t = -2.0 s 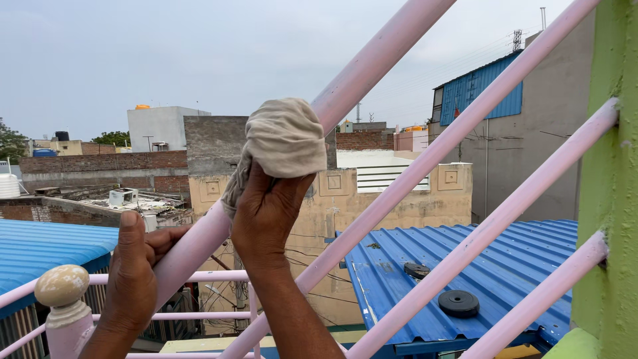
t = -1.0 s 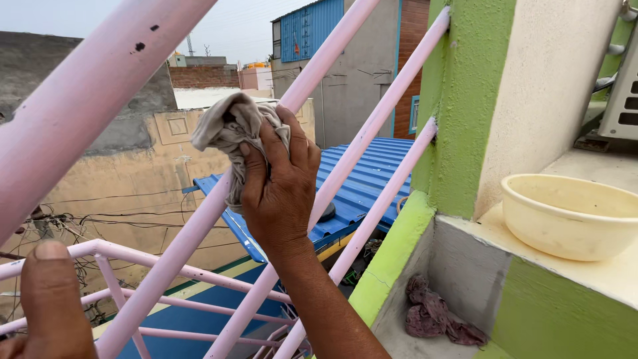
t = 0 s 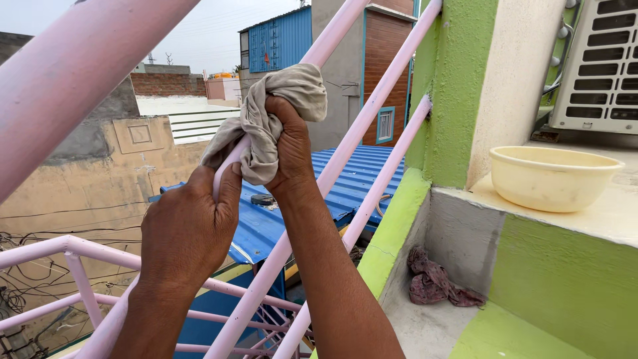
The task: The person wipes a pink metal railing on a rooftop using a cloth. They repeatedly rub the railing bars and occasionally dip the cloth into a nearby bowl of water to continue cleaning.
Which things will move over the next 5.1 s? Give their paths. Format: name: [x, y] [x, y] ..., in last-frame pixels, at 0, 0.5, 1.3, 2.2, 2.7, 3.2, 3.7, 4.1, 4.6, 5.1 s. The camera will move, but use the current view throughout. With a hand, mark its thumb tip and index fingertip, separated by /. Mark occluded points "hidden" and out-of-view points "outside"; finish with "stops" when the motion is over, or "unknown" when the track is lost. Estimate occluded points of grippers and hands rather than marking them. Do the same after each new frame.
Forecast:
light grey cloth with navy trim: [267, 115] [255, 127] [236, 167] [252, 167] [454, 200] [479, 227] [477, 245] [461, 243] [409, 298] [403, 321]
cream plastic bowl: [551, 177] [551, 177] [551, 177] [551, 177] [551, 177] [551, 177] [543, 197] [552, 197] [522, 350] outside
left hand: [236, 169]/[218, 195] [221, 185]/[196, 181] [212, 288]/[172, 201] [266, 218]/[240, 210] [481, 223]/[477, 181] [471, 208]/[478, 197] [464, 219]/[470, 205] [446, 224]/[449, 209] [401, 266]/[401, 253] [387, 300]/[389, 277]
right hand: [274, 99]/[267, 99] [241, 121]/[238, 117] [214, 168]/[244, 142] [240, 191]/[229, 180] [442, 186]/[422, 189] [521, 231]/[488, 217] [540, 220]/[572, 173] [552, 221]/[581, 193] outside/[563, 332] outside

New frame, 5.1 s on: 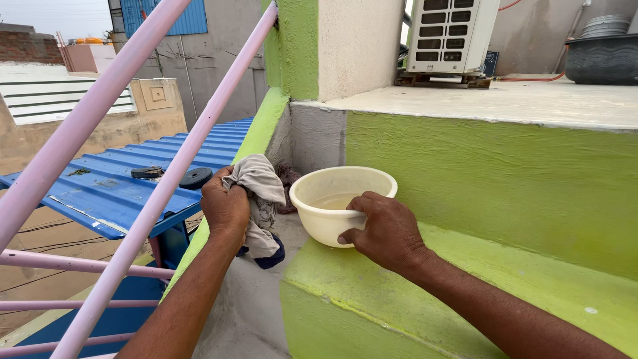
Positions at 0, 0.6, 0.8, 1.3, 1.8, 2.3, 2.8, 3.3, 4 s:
light grey cloth with navy trim: [257, 204] [256, 178] [253, 174] [237, 199] [237, 225] [132, 242] outside outside outside
maroon patterned rag: [286, 187] [286, 187] [286, 187] [291, 182] [246, 109] [49, 120] outside outside outside
left hand: [237, 185]/[240, 166] [229, 154]/[235, 136] [238, 157]/[247, 136] [224, 174]/[230, 160] [243, 154]/[219, 134] [140, 170]/[137, 144] outside outside outside
right hand: [340, 245]/[350, 217] [278, 196]/[282, 191] [285, 203]/[288, 199] [289, 161]/[294, 155] [265, 82]/[260, 73] [168, 100]/[126, 118] [6, 154]/[5, 121] [47, 132]/[25, 104] outside

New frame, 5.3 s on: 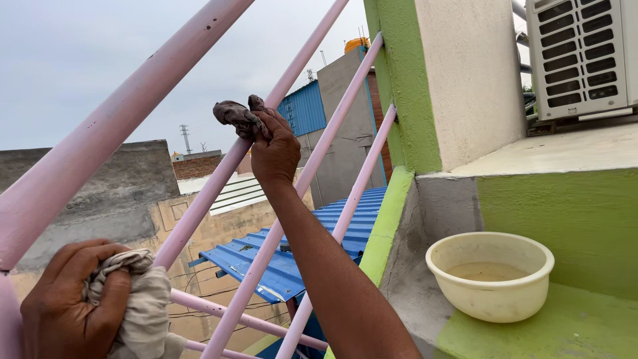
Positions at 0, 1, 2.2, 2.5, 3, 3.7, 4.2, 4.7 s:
light grey cloth with navy trim: [140, 304] [162, 300] outside outside outside outside outside outside
maroon patterned rag: [242, 118] [260, 138] outside [147, 262] [158, 294] [171, 329] outside outside
left hand: [114, 267]/[114, 254] [135, 290]/[131, 272] outside outside outside outside outside outside
right hand: [253, 128]/[244, 110] [274, 159]/[268, 132] outside/[88, 356] [152, 289]/[151, 258] outside [199, 348]/[184, 329] outside outside

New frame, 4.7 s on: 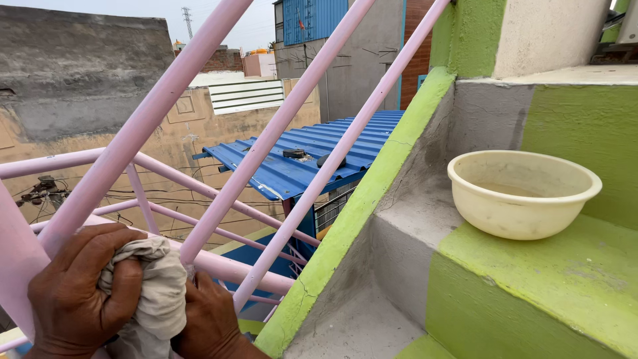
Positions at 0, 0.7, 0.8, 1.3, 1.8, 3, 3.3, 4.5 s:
light grey cloth with navy trim: [152, 294] [186, 289] [176, 289] [158, 296] [179, 312] [208, 355] outside [230, 315]
maroon patterned rag: [201, 229] [211, 232] [212, 237] [218, 258] [224, 278] [217, 311] [215, 324] [263, 255]
left hand: [122, 257]/[129, 239] [168, 248]/[187, 238] [166, 243]/[184, 234] [170, 247]/[189, 236] [159, 273]/[179, 259] [183, 332]/[196, 322] [188, 335]/[199, 328] [211, 277]/[220, 267]
right hand: [167, 307]/[170, 275] [205, 270]/[216, 245] [187, 289]/[192, 264] [179, 311]/[178, 289] [213, 300]/[217, 282] [207, 336]/[208, 309] [198, 348]/[200, 321] [251, 270]/[265, 246]

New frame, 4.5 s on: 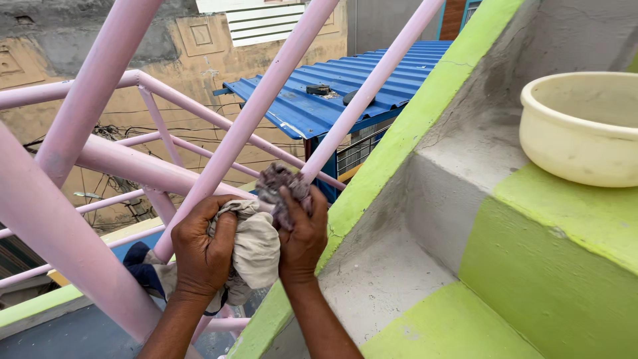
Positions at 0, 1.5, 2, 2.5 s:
light grey cloth with navy trim: [247, 251] [420, 157] [484, 139] [478, 119]
maroon patterned rag: [282, 189] [637, 19] [609, 83] outside
left hand: [226, 211]/[235, 201] [380, 70]/[395, 63] [439, 36]/[447, 31] [447, 25]/[460, 30]
right hand: [269, 207]/[284, 182] outside [624, 83]/[608, 59] [556, 58]/[568, 58]

